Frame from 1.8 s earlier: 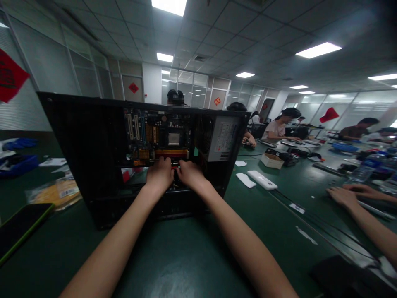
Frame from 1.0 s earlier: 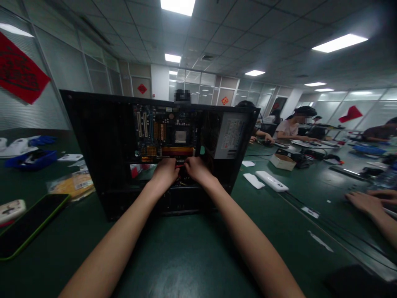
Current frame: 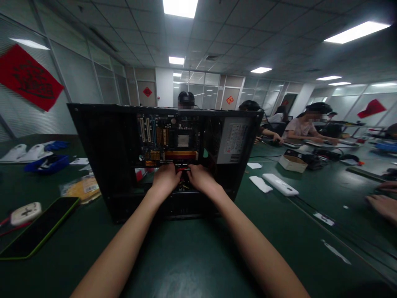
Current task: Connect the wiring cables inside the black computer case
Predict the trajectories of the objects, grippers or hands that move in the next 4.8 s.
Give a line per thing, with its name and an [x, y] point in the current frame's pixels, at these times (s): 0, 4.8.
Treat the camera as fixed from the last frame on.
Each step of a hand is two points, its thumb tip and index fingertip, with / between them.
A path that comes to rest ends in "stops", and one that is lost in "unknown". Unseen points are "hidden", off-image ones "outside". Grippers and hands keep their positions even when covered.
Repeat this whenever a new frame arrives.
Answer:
left hand: [179, 172]/[174, 169] [177, 188]/[172, 191]
right hand: [188, 172]/[188, 172] [181, 170]/[179, 167]

